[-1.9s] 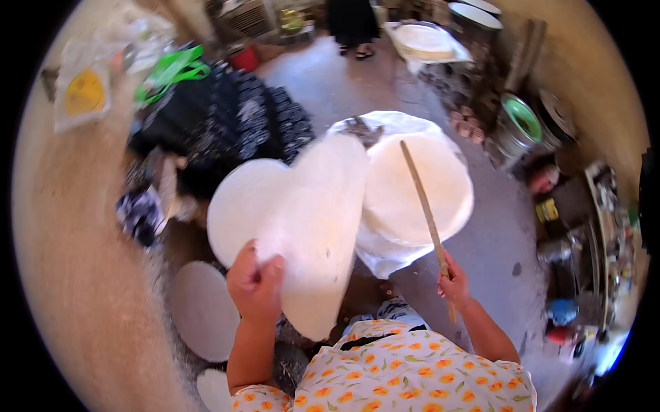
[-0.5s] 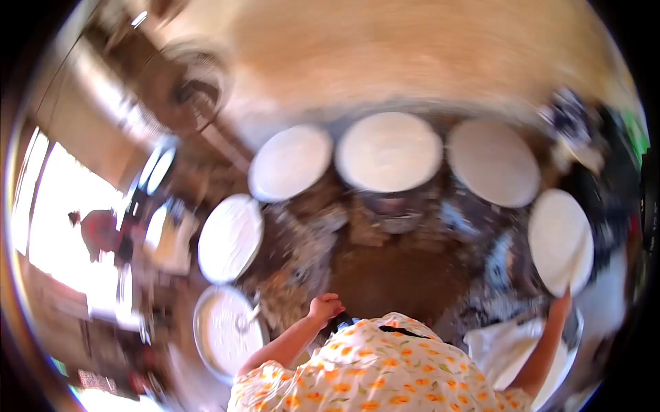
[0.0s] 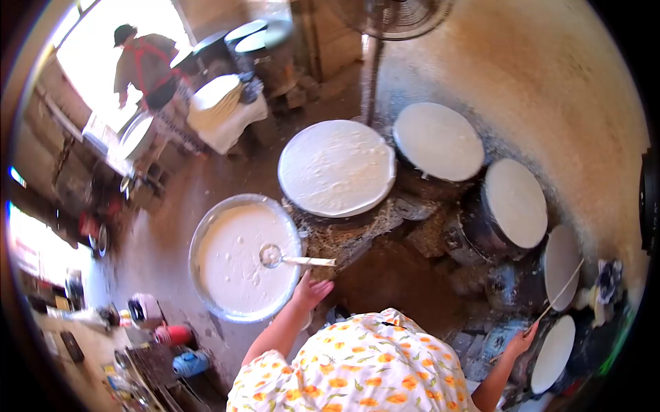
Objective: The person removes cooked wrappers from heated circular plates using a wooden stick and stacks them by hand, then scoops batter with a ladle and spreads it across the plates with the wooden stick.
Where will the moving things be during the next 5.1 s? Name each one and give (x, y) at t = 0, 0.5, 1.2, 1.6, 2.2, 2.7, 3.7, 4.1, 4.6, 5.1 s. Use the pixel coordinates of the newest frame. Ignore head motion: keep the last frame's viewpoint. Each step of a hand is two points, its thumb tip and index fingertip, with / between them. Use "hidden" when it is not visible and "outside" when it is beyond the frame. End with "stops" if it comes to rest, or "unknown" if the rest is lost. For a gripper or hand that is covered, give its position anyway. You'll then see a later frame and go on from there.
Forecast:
flat wooden stick: (552, 304) (520, 263) (472, 211) (450, 211) (427, 210) (540, 246) (557, 311) (557, 314) (572, 291) (569, 265)
metal ladle with wooden handle: (296, 260) (258, 265) (194, 281) (193, 304) (259, 237) (555, 216) (582, 264) (607, 244) (586, 243) (581, 226)
left hand: (308, 271)/(317, 280) (257, 258)/(256, 259) (199, 314)/(211, 300) (205, 323)/(211, 317) (258, 270)/(265, 268) (530, 236)/(529, 242) (570, 261)/(576, 257) (597, 250)/(599, 246) (575, 247)/(576, 247) (570, 233)/(572, 232)
right hand: (522, 334)/(537, 321) (510, 283)/(522, 262) (474, 244)/(474, 224) (457, 247)/(454, 227) (448, 275)/(445, 256) (526, 305)/(536, 289) (531, 336)/(543, 328) (531, 336)/(544, 329) (553, 308)/(562, 302) (556, 284)/(562, 276)

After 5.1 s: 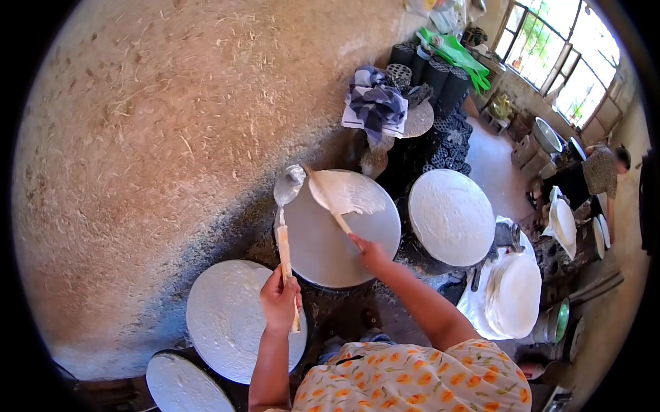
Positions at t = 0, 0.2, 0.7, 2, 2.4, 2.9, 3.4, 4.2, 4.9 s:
flat wooden stick: (339, 218) (333, 246) (335, 245) (353, 250) (361, 251) (374, 229) (381, 243) (393, 293) (404, 263)
metal ladle with wooden handle: (284, 245) (280, 247) (281, 248) (269, 293) (274, 308) (293, 308) (313, 313) (273, 365) (286, 342)
left hand: (294, 279)/(291, 263) (290, 279)/(289, 266) (292, 279)/(292, 269) (285, 328)/(294, 330) (294, 339)/(302, 343) (313, 337)/(321, 338) (331, 342)/(339, 344) (286, 392)/(294, 393) (297, 373)/(304, 371)
right hand: (364, 256)/(353, 237) (371, 272)/(353, 257) (376, 273)/(359, 259) (406, 256)/(385, 251) (415, 249)/(393, 248) (403, 238)/(386, 229) (412, 253)/(396, 244) (420, 331)/(411, 319) (419, 309)/(415, 292)

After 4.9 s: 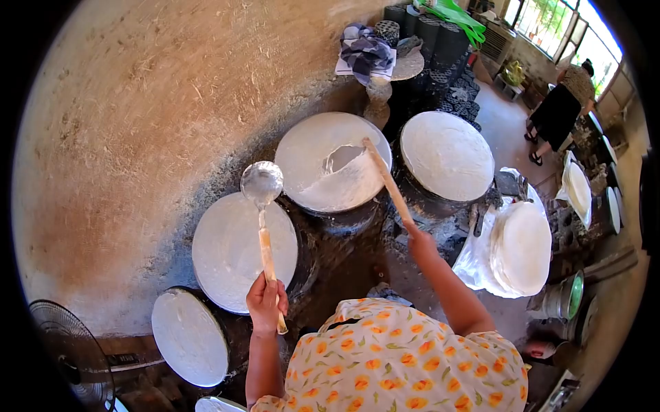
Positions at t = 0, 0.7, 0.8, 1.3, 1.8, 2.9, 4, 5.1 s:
flat wooden stick: (394, 193) (393, 196) (393, 170) (370, 173) (375, 186) (380, 203) (359, 209) (383, 207)
metal ladle with wooden handle: (265, 245) (267, 223) (271, 225) (273, 225) (290, 214) (314, 202) (284, 232) (284, 232)
left hand: (272, 280)/(279, 280) (276, 265)/(283, 271) (278, 266)/(285, 272) (279, 268)/(287, 273) (290, 256)/(298, 258) (317, 221)/(320, 229) (282, 260)/(293, 253) (283, 260)/(292, 254)
right hand: (412, 243)/(406, 223) (421, 229)/(409, 217) (415, 203)/(406, 191) (392, 199)/(381, 180) (399, 206)/(385, 187) (398, 224)/(388, 203) (409, 242)/(389, 226) (412, 227)/(395, 208)

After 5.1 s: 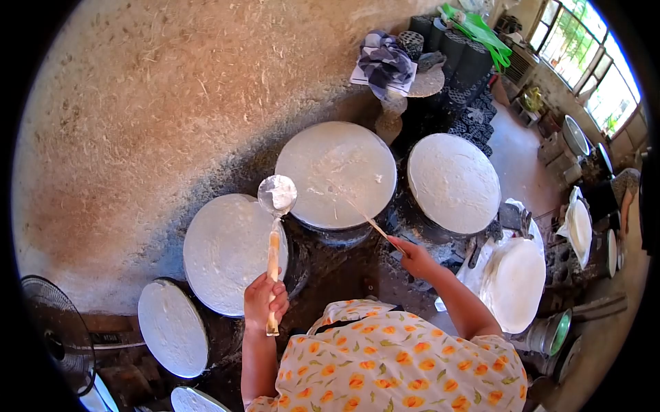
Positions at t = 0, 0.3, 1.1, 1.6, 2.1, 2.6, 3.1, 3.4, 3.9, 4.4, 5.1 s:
flat wooden stick: (379, 231) (360, 237) (303, 242) (269, 325) (286, 330) (450, 269) (504, 279) (500, 271) (481, 291) (483, 294) (515, 312)
metal ladle with wooden handle: (273, 252) (281, 245) outside outside outside stops
thin round white wrapper: (454, 183) (454, 183) (454, 183) (454, 183) (454, 183) (454, 183) (454, 183) (454, 183) (454, 183) (453, 177) (523, 248)
left hand: (270, 277)/(280, 272) (274, 270)/(286, 264) outside outside outside (317, 359)/(318, 357) (396, 284)/(399, 279) (417, 268)/(421, 266) (452, 240)/(450, 235) (474, 207)/(476, 201) (542, 240)/(542, 237)
right hand: (406, 255)/(392, 234) (404, 281)/(389, 261) (325, 247)/(300, 237) (334, 332)/(304, 328) (346, 354)/(324, 341) (468, 313)/(467, 296) (498, 311)/(506, 290) (494, 303)/(502, 281) (483, 335)/(486, 314) (482, 340)/(489, 320) (494, 345)/(508, 332)

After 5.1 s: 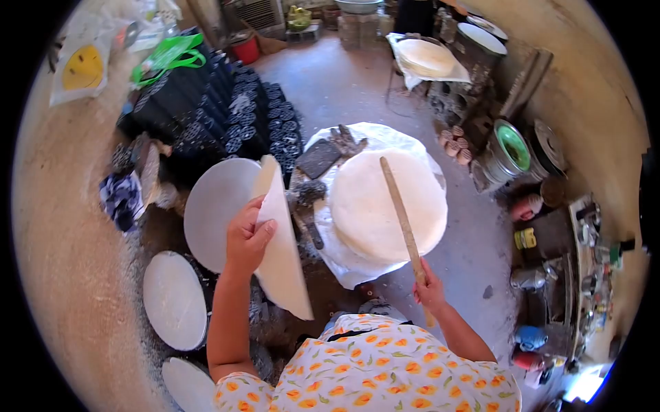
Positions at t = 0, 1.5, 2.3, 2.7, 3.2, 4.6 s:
flat wooden stick: (407, 235) (267, 349) outside outside outside outside
thin round white wrapper: (280, 239) (383, 203) stops
left hand: (272, 224)/(273, 216) outside outside outside outside outside
right hand: (418, 284)/(421, 258) (328, 327)/(305, 336) outside outside outside outside

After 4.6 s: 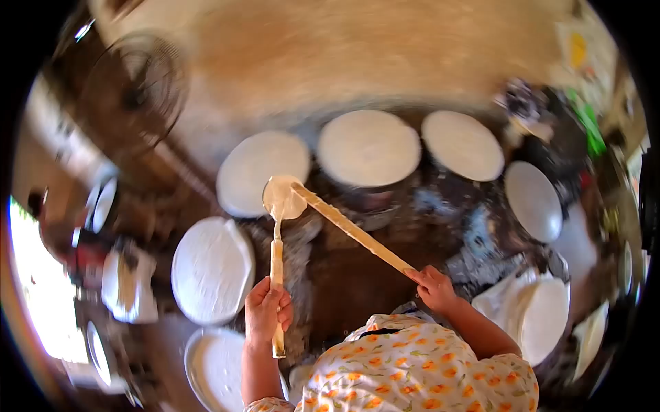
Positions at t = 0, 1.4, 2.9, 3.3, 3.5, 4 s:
flat wooden stick: (361, 236) (547, 241) (536, 193) (554, 205) (532, 207) (535, 212)
metal ladle with wooden handle: (276, 263) (576, 161) (548, 134) stops
left hand: (278, 284)/(286, 280) (554, 174)/(560, 167) (525, 152)/(527, 157) (522, 151)/(522, 156) stops
right hand: (421, 285)/(408, 271) (523, 277)/(534, 265) (533, 223)/(535, 209) (544, 230)/(549, 217) (537, 239)/(537, 224) (539, 245)/(538, 229)

